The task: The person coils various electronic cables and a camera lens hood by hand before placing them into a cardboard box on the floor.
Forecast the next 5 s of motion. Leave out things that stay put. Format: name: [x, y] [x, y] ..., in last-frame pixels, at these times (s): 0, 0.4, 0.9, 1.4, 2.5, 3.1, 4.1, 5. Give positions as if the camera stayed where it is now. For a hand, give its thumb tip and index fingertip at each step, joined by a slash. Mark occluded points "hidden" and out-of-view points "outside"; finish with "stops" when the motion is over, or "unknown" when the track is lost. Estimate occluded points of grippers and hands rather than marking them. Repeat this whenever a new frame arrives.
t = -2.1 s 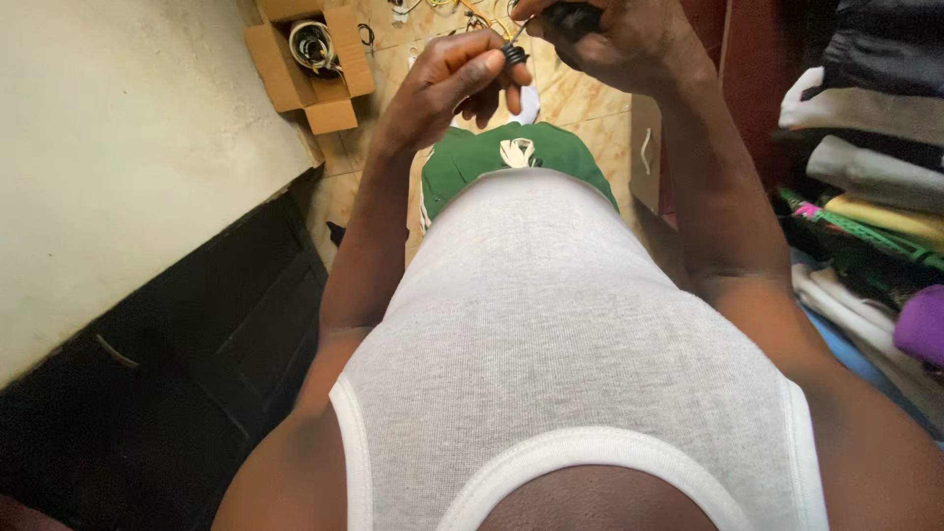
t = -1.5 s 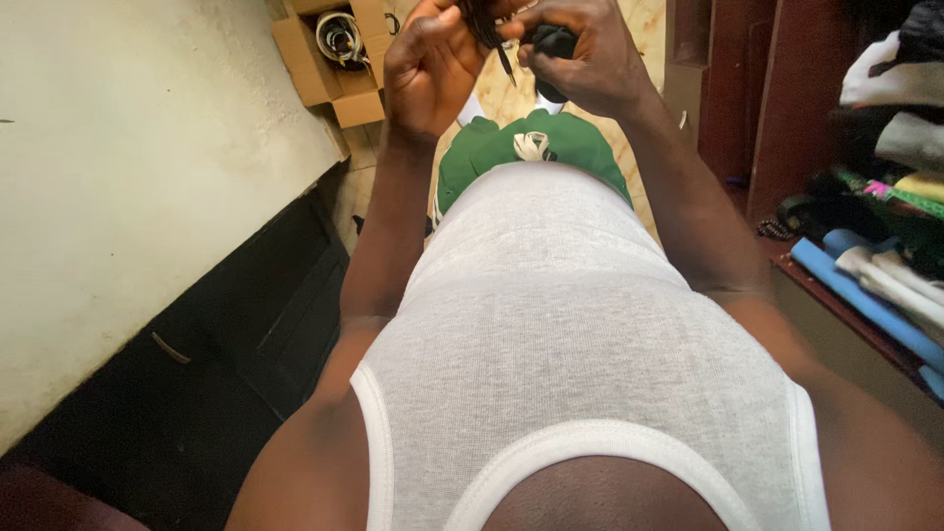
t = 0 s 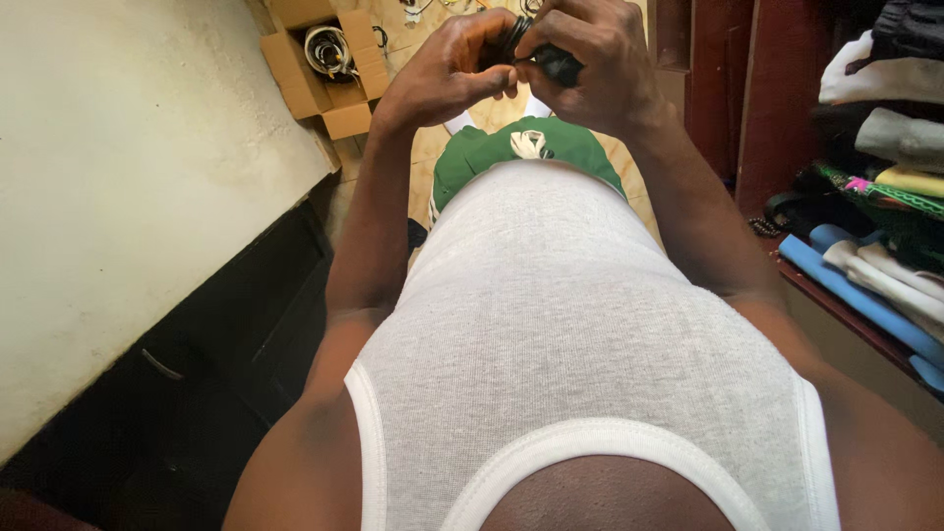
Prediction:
coiled black cable: [515, 37] [509, 65] [504, 77] [526, 39] [510, 42] [506, 46] [503, 31] [458, 115]
black cloth: [556, 63] [562, 45] [556, 42] [577, 27] [566, 60] [568, 53] [564, 31] [505, 83]
left hand: [522, 76]/[524, 62] [505, 71]/[525, 82] [500, 53]/[523, 71] [516, 44]/[515, 23] [498, 29]/outside [498, 21]/[511, 13] [488, 15]/outside [447, 118]/[433, 101]
right hand: [520, 66]/[532, 54] [514, 79]/[520, 49] [513, 55]/[527, 41] [539, 23]/[545, 14] [543, 27]/[529, 22] [542, 37]/[533, 17] [525, 28]/[530, 10] [466, 83]/[467, 64]

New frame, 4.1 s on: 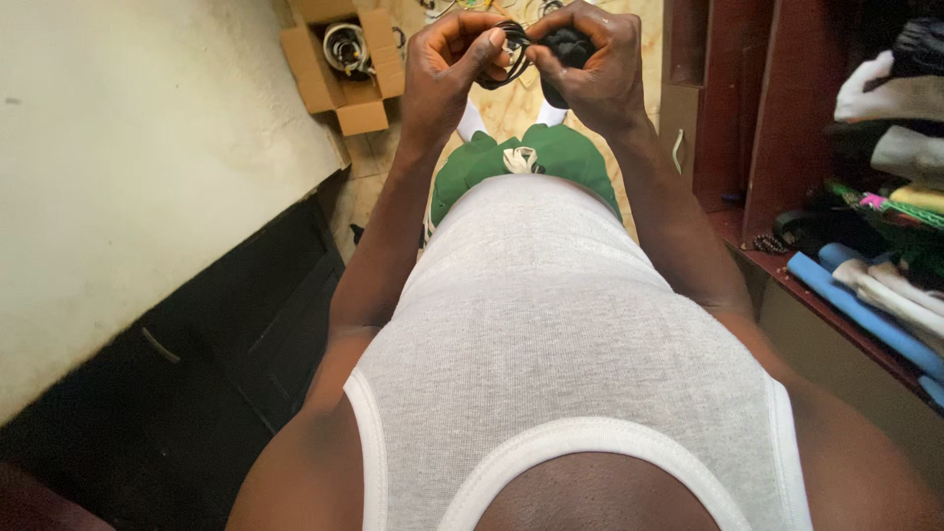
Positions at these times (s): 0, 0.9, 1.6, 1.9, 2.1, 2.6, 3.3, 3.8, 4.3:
coiled black cable: [507, 52] [457, 134] [301, 243] [270, 266] [258, 265] [211, 199] [139, 18] outside outside
black cloth: [565, 56] [507, 100] [353, 220] [323, 250] [313, 249] [267, 180] [197, 2] outside outside
left hand: [495, 36]/[504, 22] [449, 129]/[437, 112] [319, 248]/[314, 232] [283, 268]/[281, 249] [268, 269]/[269, 247] [216, 211]/[218, 192] [154, 43]/[154, 42] outside [231, 11]/[230, 15]
right hand: [529, 51]/[534, 34] [470, 97]/[472, 79] [314, 219]/[318, 202] [288, 242]/[291, 231] [277, 239]/[283, 232] [227, 171]/[237, 168] outside/[175, 2] outside outside

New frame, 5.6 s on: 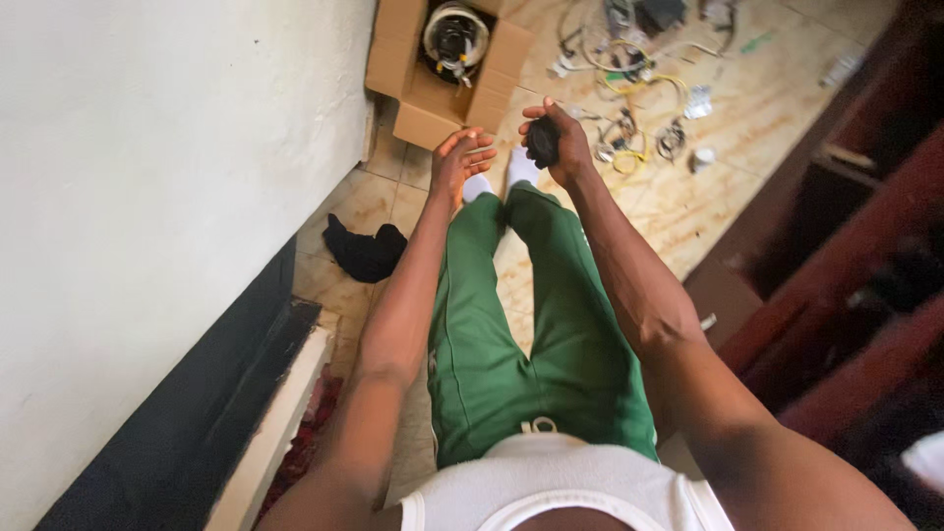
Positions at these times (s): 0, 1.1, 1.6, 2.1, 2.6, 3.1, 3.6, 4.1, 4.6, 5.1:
black cloth: [543, 142] hidden [861, 519] [837, 519] [825, 488] [852, 473] [804, 388] [728, 120] [614, 2] outside
black cable: [556, 9] [556, 9] [556, 9] [556, 9] [556, 9] [556, 9] [556, 9] [556, 9] [556, 9] outside
left hand: [471, 134]/[480, 129] [707, 445]/[754, 429] [746, 483]/[783, 462] [758, 488]/[786, 463] [716, 420]/[710, 403] [735, 388]/[731, 362] [697, 305]/[701, 291] [588, 41]/[616, 72] outside outside

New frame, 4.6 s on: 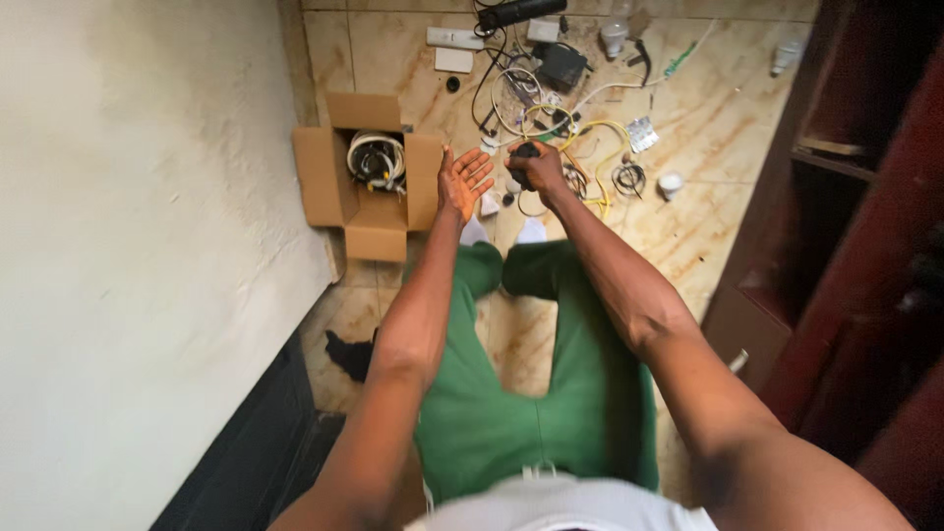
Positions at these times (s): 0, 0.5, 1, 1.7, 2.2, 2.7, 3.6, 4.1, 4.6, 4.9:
black cloth: [524, 161] [478, 114] [477, 104] [542, 270] [634, 505] outside outside outside outside outside
black cable: [478, 97] [477, 96] [479, 94] [520, 198] [558, 274] [654, 342] [699, 373] [720, 407] [721, 443] [725, 462]
left hand: [444, 128]/[486, 133] [437, 101]/[463, 107] [441, 107]/[461, 112] [523, 222]/[525, 184] [615, 448]/[651, 409] outside outside outside outside outside
right hand: [507, 159]/[510, 149] [467, 120]/[473, 110] [466, 111]/[475, 105] [531, 279]/[531, 264] [619, 525]/[612, 503] outside outside outside outside outside

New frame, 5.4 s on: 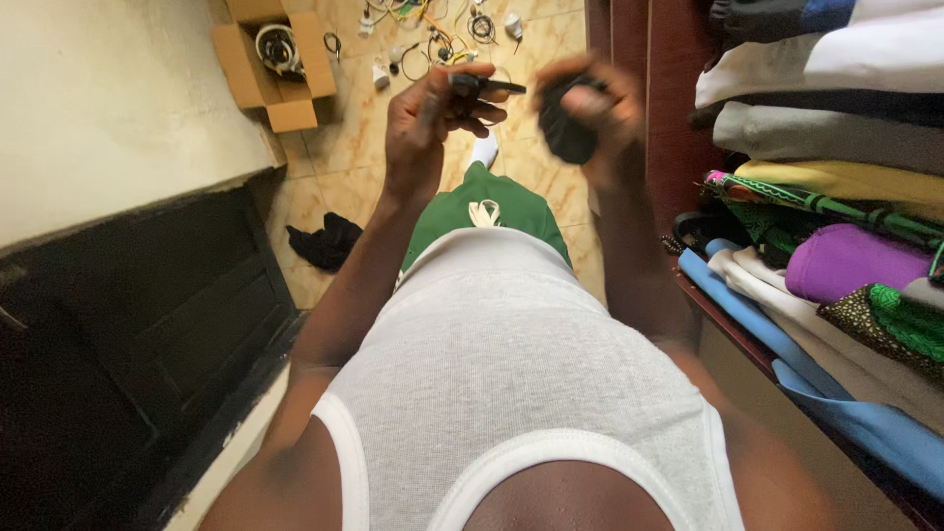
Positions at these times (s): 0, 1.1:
black cloth: [568, 121] [408, 90]
black cable: [479, 86] [371, 58]
left hand: [440, 81]/[487, 74] [392, 68]/[387, 53]
right hand: [577, 103]/[550, 85] [423, 72]/[389, 58]

